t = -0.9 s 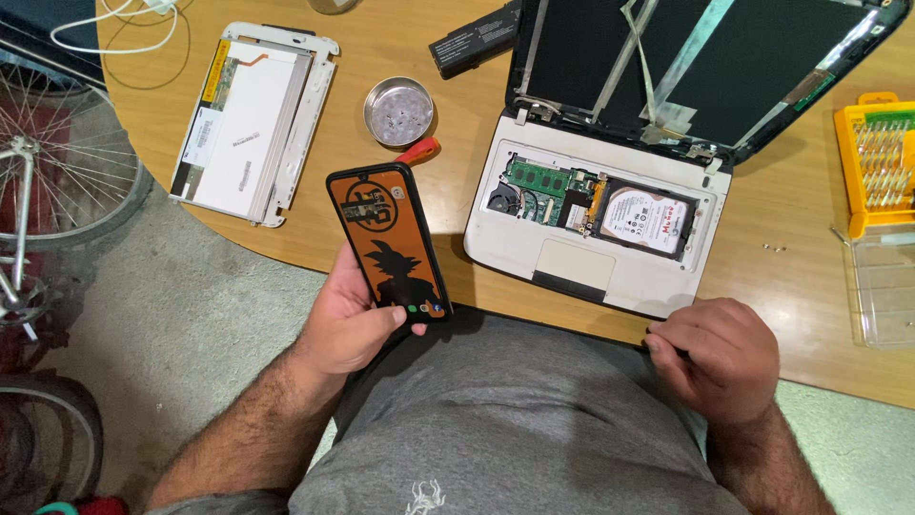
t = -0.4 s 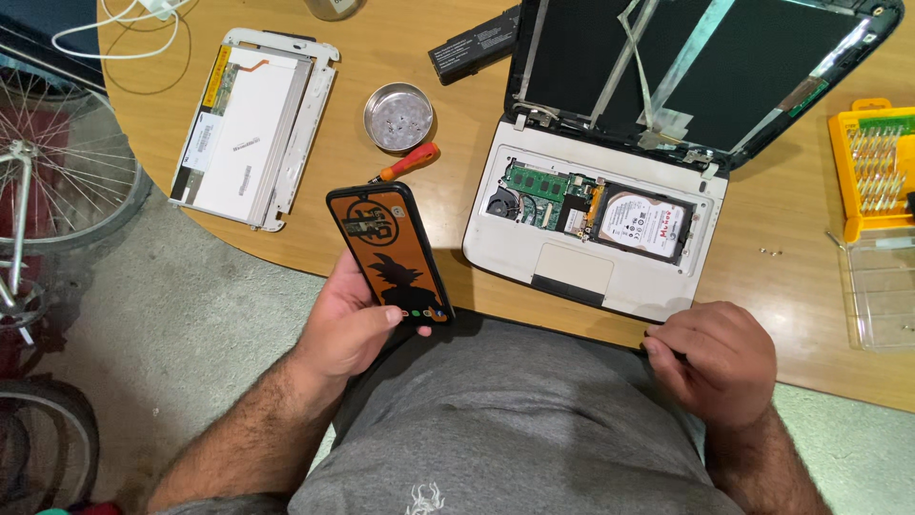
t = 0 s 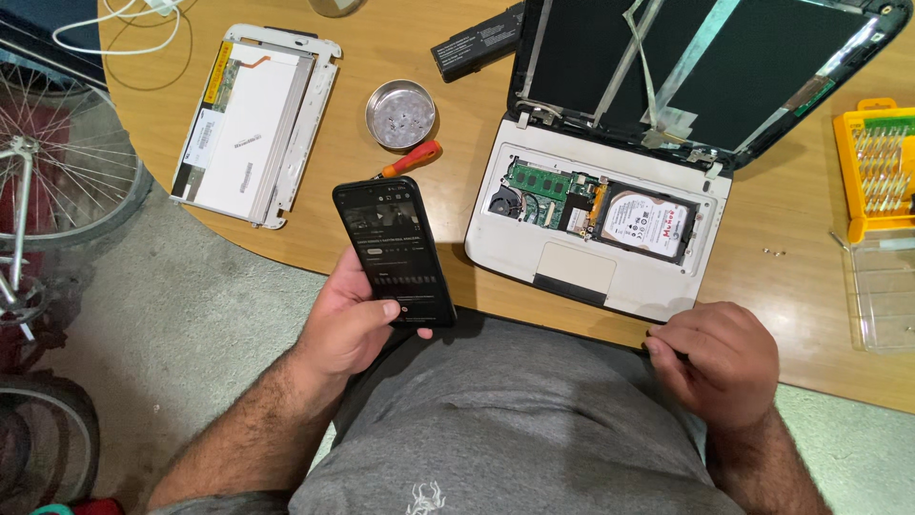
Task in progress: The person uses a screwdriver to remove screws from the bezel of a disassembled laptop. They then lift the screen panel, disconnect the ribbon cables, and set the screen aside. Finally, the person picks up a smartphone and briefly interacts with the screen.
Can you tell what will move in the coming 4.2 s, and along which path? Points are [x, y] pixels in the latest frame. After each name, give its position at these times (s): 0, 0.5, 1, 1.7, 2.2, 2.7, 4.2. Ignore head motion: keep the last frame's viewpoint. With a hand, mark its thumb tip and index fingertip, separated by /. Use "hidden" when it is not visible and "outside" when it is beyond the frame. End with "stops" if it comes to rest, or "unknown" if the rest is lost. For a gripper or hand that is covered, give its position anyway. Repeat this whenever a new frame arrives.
black smartphone: [393, 253] [392, 265] [380, 271] [377, 269] [377, 288] [371, 281] outside
left hand: [401, 306]/[402, 245] [365, 261]/[417, 261] [357, 253]/[418, 279] [323, 263]/[408, 228] [330, 276]/[413, 233] [323, 266]/[405, 219] outside

